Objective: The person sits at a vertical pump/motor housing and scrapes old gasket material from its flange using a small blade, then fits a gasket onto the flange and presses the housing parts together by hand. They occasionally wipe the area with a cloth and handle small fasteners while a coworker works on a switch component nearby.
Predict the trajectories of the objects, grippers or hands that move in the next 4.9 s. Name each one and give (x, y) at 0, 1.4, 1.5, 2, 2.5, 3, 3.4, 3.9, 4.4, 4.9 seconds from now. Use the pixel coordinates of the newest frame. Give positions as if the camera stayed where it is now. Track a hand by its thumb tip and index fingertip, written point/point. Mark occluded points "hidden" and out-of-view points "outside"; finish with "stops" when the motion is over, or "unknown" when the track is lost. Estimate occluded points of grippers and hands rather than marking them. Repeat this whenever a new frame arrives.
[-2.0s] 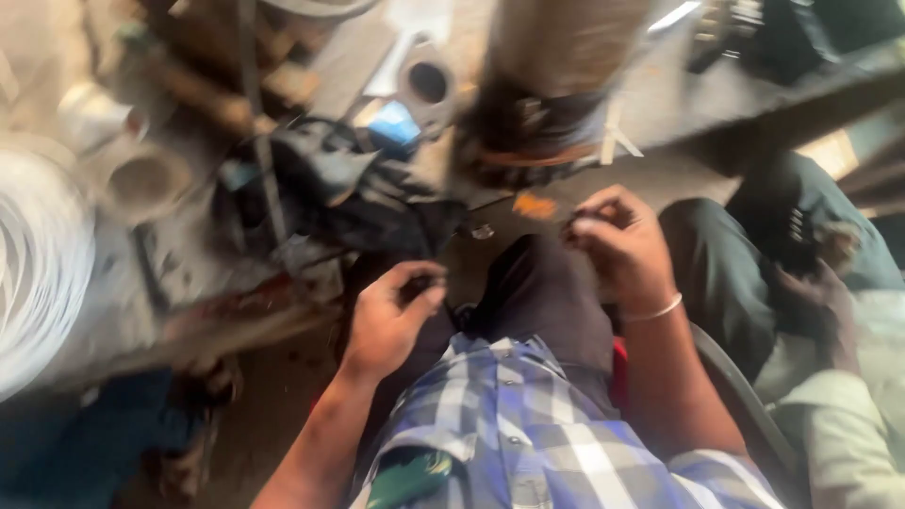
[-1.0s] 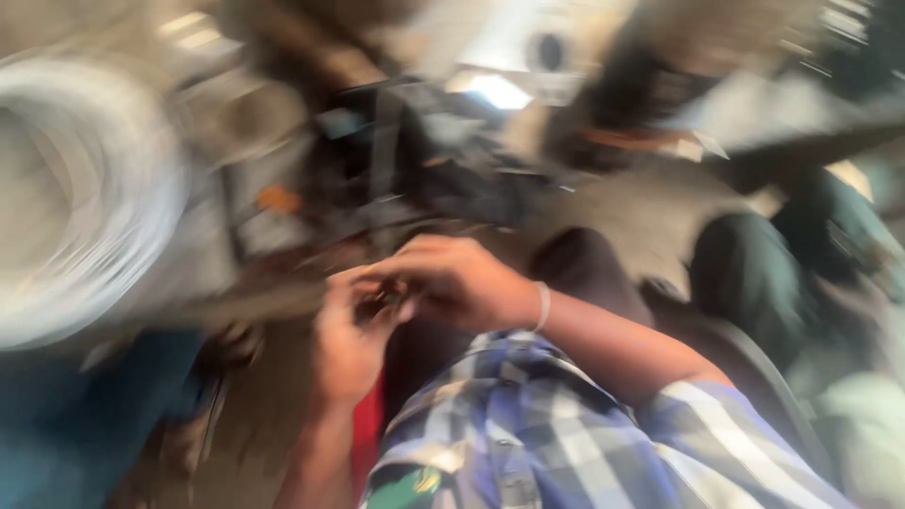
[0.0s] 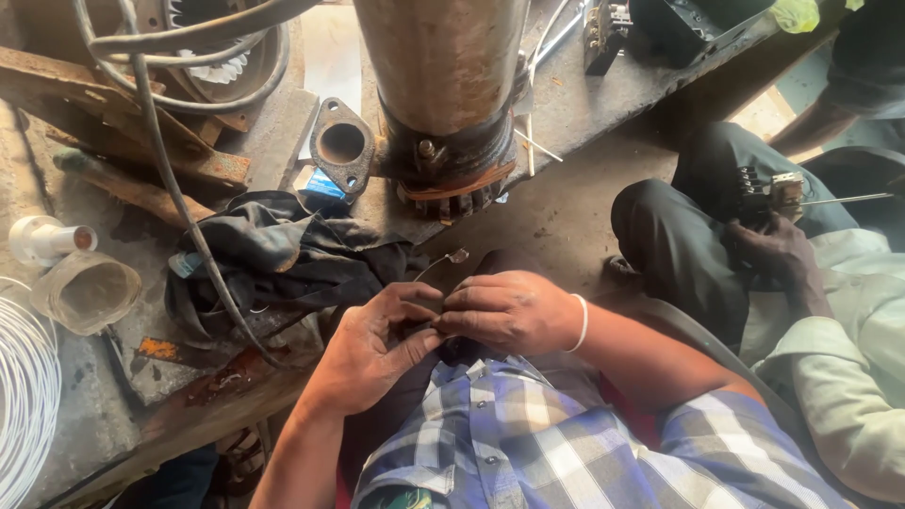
cylindrical metal pump housing: (444, 78) (430, 70) (427, 73) (430, 45) stops
small dark metal fastener: hidden hidden (334, 148) (313, 227) (404, 189) (380, 202) (372, 209) (368, 213) (370, 217) (358, 220)
left hand: (436, 337)/(438, 297) (378, 122)/(360, 95) (372, 134)/(349, 115) (336, 205)/(331, 207) (447, 156)/(435, 145) (418, 168)/(404, 160) (409, 173)/(393, 166) (405, 179)/(390, 171) (408, 184)/(394, 176) (395, 185)/(381, 178)
right hand: (457, 335)/(440, 320) (503, 10)/outside outside (565, 93)/(561, 83) (524, 109)/(520, 93) (505, 120)/(507, 105) (507, 118)/(512, 104) (510, 108)/(514, 99) (518, 110)/(506, 101) (521, 142)/(509, 115)

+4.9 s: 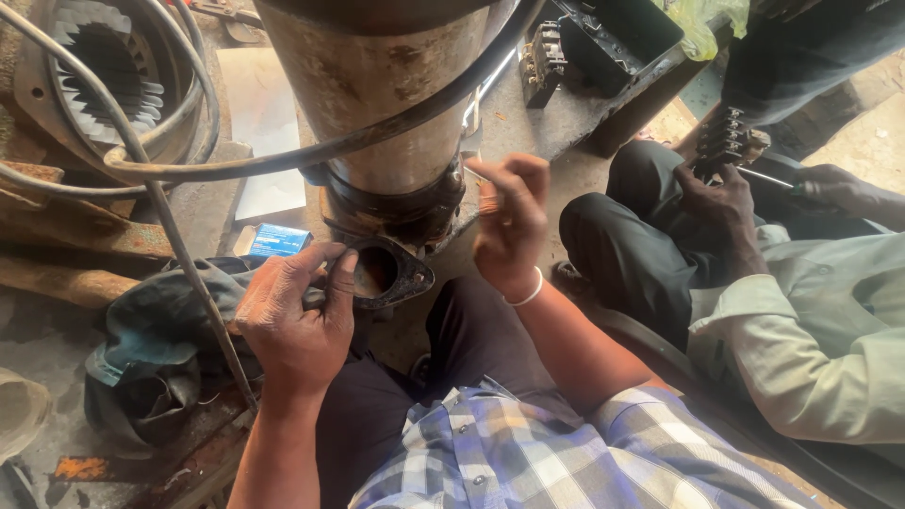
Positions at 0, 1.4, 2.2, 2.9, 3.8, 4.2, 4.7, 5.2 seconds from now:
small orange scraper blade: (93, 468) (93, 468) (93, 468) (93, 468) (93, 468) (93, 468) (93, 468) (87, 398)
small dark metal fastener: (314, 297) (298, 315) (239, 351) (235, 354) (220, 369) hidden hidden hidden
left hand: (351, 253)/(335, 248) (331, 265)/(315, 263) (284, 305)/(263, 301) (280, 306)/(259, 304) (255, 313)/(237, 323) outside (181, 446)/(153, 437) outside
right hand: (476, 191)/(463, 168) (461, 223)/(467, 169) (458, 226)/(467, 157) (462, 234)/(480, 149) (470, 227)/(451, 167) (493, 177)/(476, 128) (343, 399)/(313, 390) (115, 429)/(90, 440)

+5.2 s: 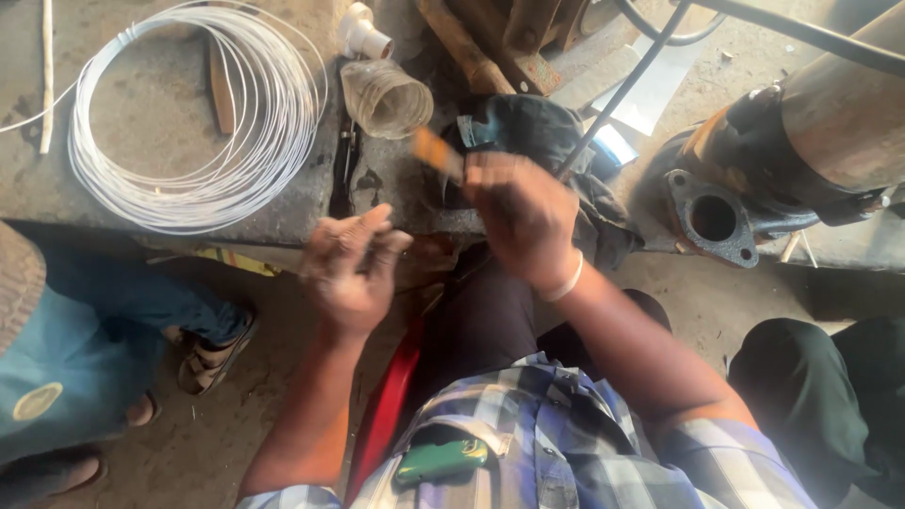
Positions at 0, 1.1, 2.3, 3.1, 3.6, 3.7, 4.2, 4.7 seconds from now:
small orange scraper blade: (443, 156) hidden outside (825, 200) (834, 200) (836, 199) (841, 204) (862, 205)
small dark metal fastener: hidden (306, 256) (609, 266) (581, 240) (569, 241) (562, 240) (549, 239) (546, 245)
left hand: (405, 232)/(388, 213) (334, 220)/(327, 215) (649, 258)/(654, 242) (615, 224)/(612, 211) (604, 223)/(602, 212) (599, 223)/(596, 210) (586, 223)/(583, 211) (587, 231)/(578, 215)
right hand: (468, 187)/(464, 181) (401, 123)/(388, 95) outside (866, 209)/(847, 202) (867, 205)/(852, 197) (867, 207)/(854, 198) (865, 209)/(851, 200) (880, 210)/(859, 200)

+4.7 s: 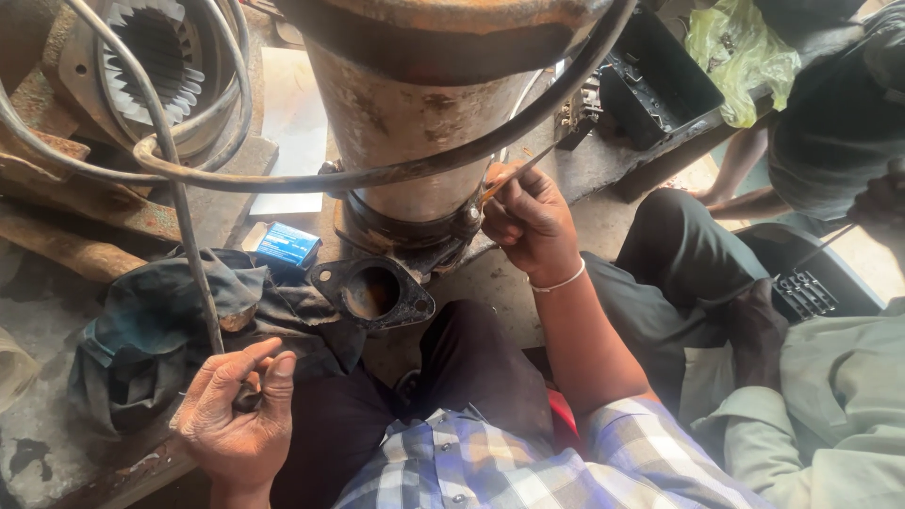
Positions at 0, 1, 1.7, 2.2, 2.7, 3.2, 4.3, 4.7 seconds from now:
small orange scraper blade: (515, 174) (530, 166) (502, 171) (518, 169) (542, 234) (520, 178) (542, 192) (521, 187)
left hand: (290, 352)/(271, 343) (321, 341)/(308, 327) (394, 335)/(384, 312) (411, 340)/(394, 311) (370, 247)/(450, 210) (366, 238)/(439, 206) (372, 247)/(448, 209) (370, 242)/(441, 205)
right hand: (514, 183)/(497, 182) (535, 178)/(524, 172) (506, 177)/(498, 173) (536, 165)/(521, 167) (545, 242)/(540, 212) (519, 187)/(521, 168) (547, 200)/(551, 172) (521, 197)/(526, 178)

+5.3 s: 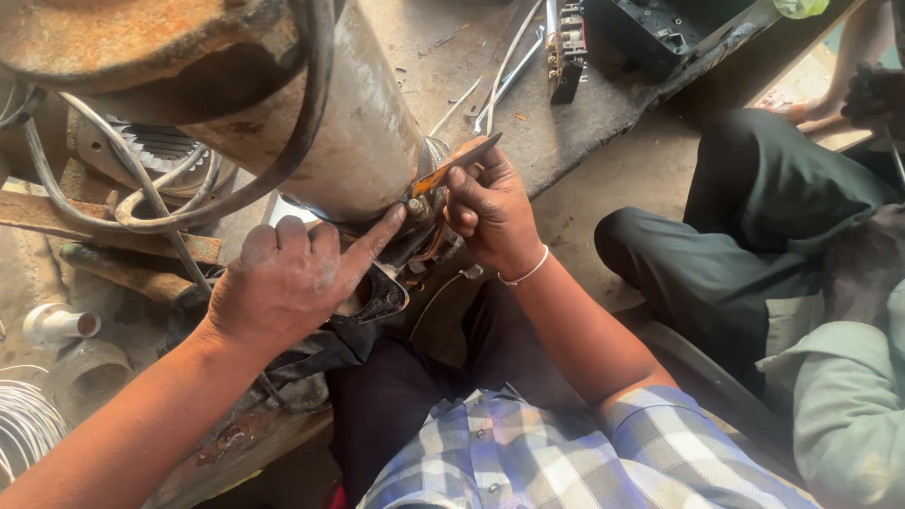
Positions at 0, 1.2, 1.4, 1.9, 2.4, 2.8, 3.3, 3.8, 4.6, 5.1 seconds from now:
small orange scraper blade: (454, 165) hidden hidden hidden hidden hidden (549, 195) (486, 152) (520, 176) (537, 227)
left hand: (327, 246)/(395, 203) (305, 275)/(355, 229) (303, 288)/(345, 245) (284, 291)/(321, 249) (284, 333)/(278, 311) (341, 397)/(329, 379) (368, 412)/(362, 398) (383, 403)/(378, 388) (362, 398)/(352, 359) (334, 235)/(402, 181)
right hand: (454, 172)/(460, 158) (489, 194)/(496, 164) (460, 220)/(429, 185) (470, 193)/(423, 184) (468, 206)/(461, 161) (432, 254)/(445, 184) (582, 185)/(552, 171) (502, 150)/(501, 142) (541, 163)/(533, 147) (541, 219)/(540, 205)

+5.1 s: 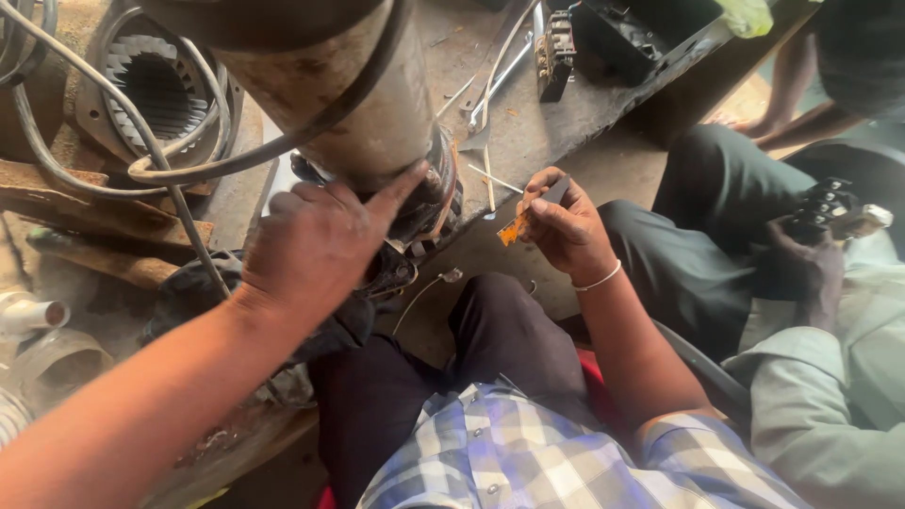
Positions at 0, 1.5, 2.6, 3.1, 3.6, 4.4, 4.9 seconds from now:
small orange scraper blade: (533, 211) (470, 160) hidden (547, 135) (503, 137) (472, 145) (467, 145)
left hand: (346, 208)/(415, 156) (335, 213)/(401, 172) (348, 212)/(410, 173) (337, 242)/(383, 194) (317, 324)/(296, 298) (305, 346)/(289, 326) (305, 349)/(290, 329)
right hand: (538, 203)/(536, 190) (464, 174)/(423, 169) (471, 180)/(436, 157) (556, 116)/(538, 76) (524, 127)/(518, 116) (489, 131)/(487, 126) (482, 131)/(480, 126)

